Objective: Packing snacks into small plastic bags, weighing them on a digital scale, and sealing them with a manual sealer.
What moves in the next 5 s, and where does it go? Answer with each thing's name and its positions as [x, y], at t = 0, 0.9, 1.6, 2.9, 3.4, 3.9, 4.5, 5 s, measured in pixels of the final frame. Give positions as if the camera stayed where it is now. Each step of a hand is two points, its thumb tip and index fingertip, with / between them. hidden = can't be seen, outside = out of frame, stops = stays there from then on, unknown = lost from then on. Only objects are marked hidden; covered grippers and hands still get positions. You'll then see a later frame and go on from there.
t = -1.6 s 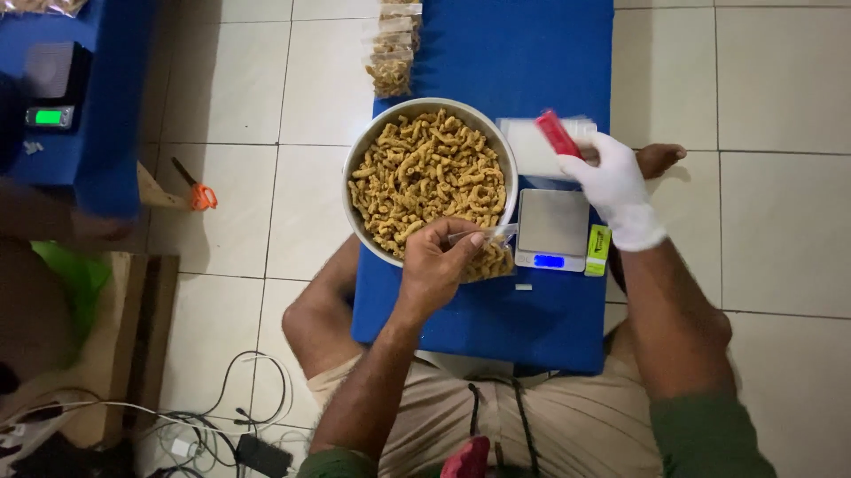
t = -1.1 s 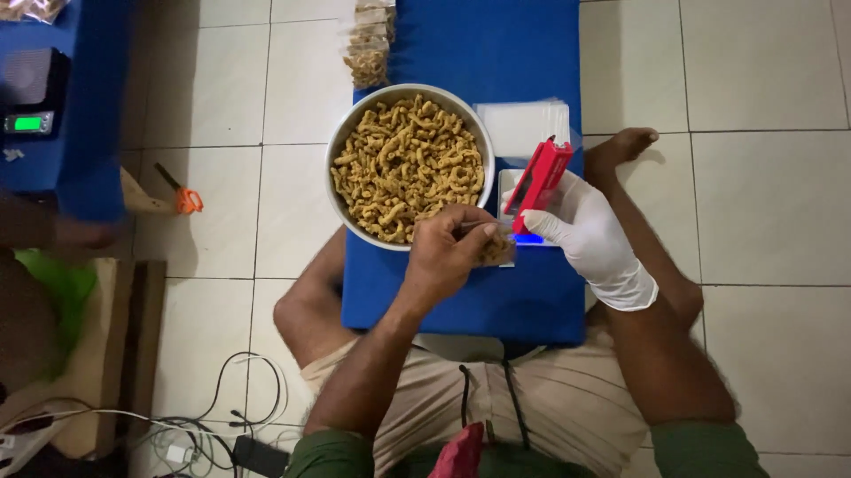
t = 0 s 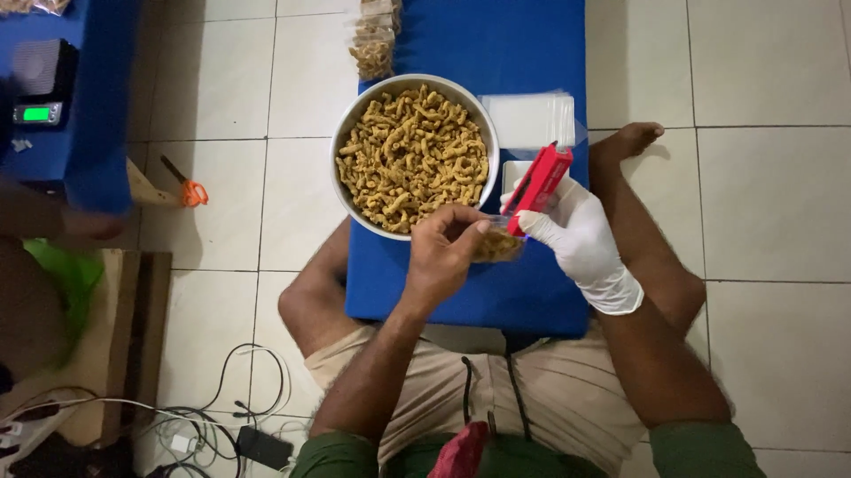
red handheld sealer: [537, 186] [515, 189] [531, 122] stops
small filled snack bag: [497, 242] [487, 242] [455, 172] outside [362, 43] [365, 58] stops
small clear plastic bag: hidden hidden hidden hidden hidden hidden [518, 123] [537, 121]
left hand: [486, 225]/[487, 221] [478, 223]/[484, 220] [437, 175]/[448, 175] [406, 252]/[380, 231] [405, 270]/[379, 244] [407, 270]/[379, 244] [400, 260]/[374, 241] [404, 256]/[381, 248]
right hand: [510, 221]/[520, 179] [486, 223]/[498, 180] [529, 124]/[545, 103] outside [394, 73]/[391, 56] [420, 45]/[419, 33] [528, 112]/[532, 104] [559, 107]/[572, 93]

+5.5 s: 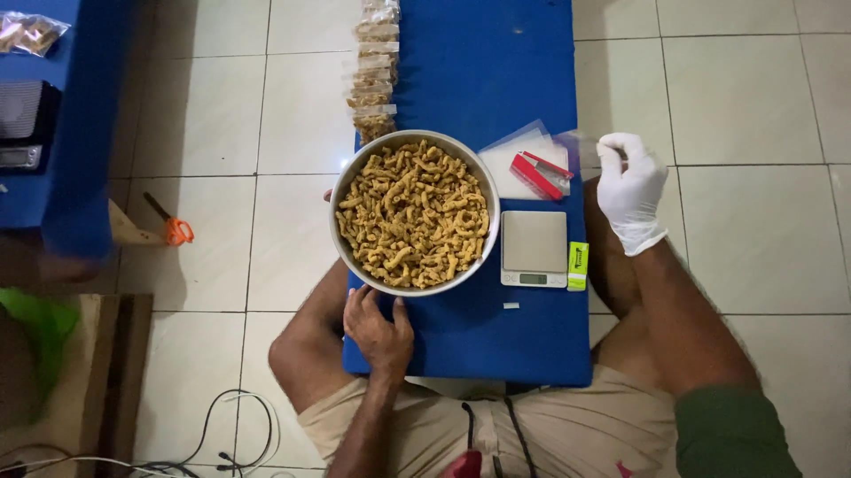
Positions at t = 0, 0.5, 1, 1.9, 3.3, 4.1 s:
small clear plastic bag: [582, 150] [529, 252] [494, 278] [470, 291] [457, 327] [441, 331]
left hand: [402, 300]/[382, 290] [493, 275]/[486, 255] [456, 271]/[473, 293] [477, 293]/[481, 286] [450, 335]/[463, 313] [460, 351]/[475, 314]
right hand: [602, 143]/[602, 145] [557, 228]/[562, 224] [533, 249]/[536, 244] [475, 302]/[469, 284] [469, 361]/[470, 359] [487, 373]/[498, 369]

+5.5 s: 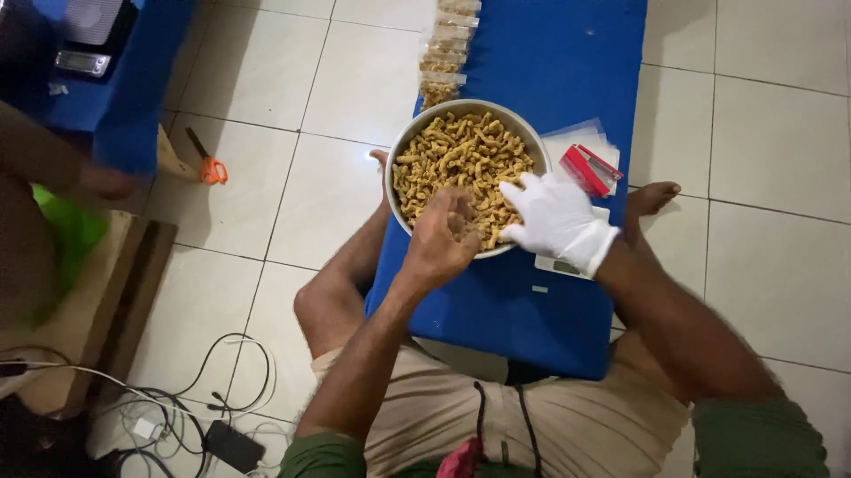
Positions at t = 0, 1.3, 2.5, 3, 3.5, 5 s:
small clear plastic bag: [461, 219] [475, 203] [486, 205] [490, 204] [488, 203] [464, 193]
handful of snack sticks: hidden [519, 135] [497, 179] [496, 177] [492, 199] [458, 201]
left hand: [472, 232]/[472, 198] [490, 220]/[483, 197] [502, 230]/[496, 179] [512, 226]/[494, 166] [505, 222]/[498, 187] [482, 199]/[466, 185]
right hand: [505, 230]/[501, 187] [505, 155]/[516, 119] [506, 190]/[479, 168] [503, 182]/[483, 165] [498, 196]/[492, 169] [501, 228]/[493, 206]

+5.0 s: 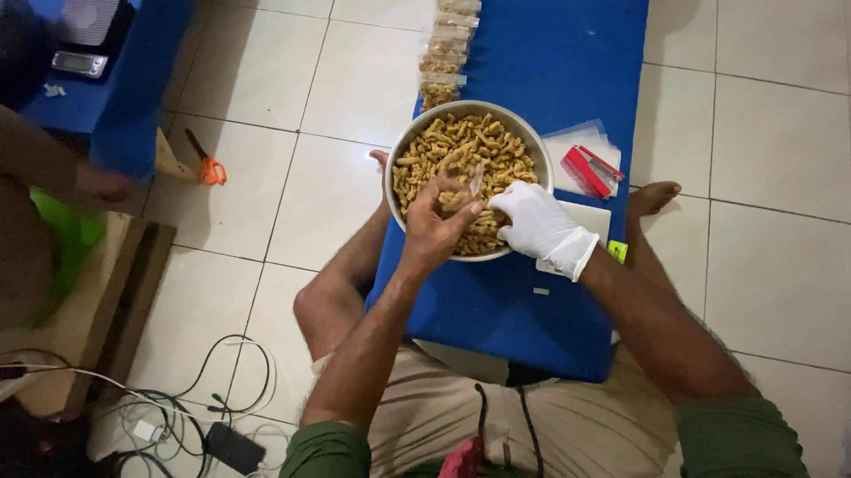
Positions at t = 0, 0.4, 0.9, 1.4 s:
pinch of snack sticks: [497, 212] [500, 207] [529, 161] hidden
right hand: [498, 229]/[490, 207] [505, 218]/[500, 203] [538, 172]/[523, 158] [519, 155]/[498, 147]

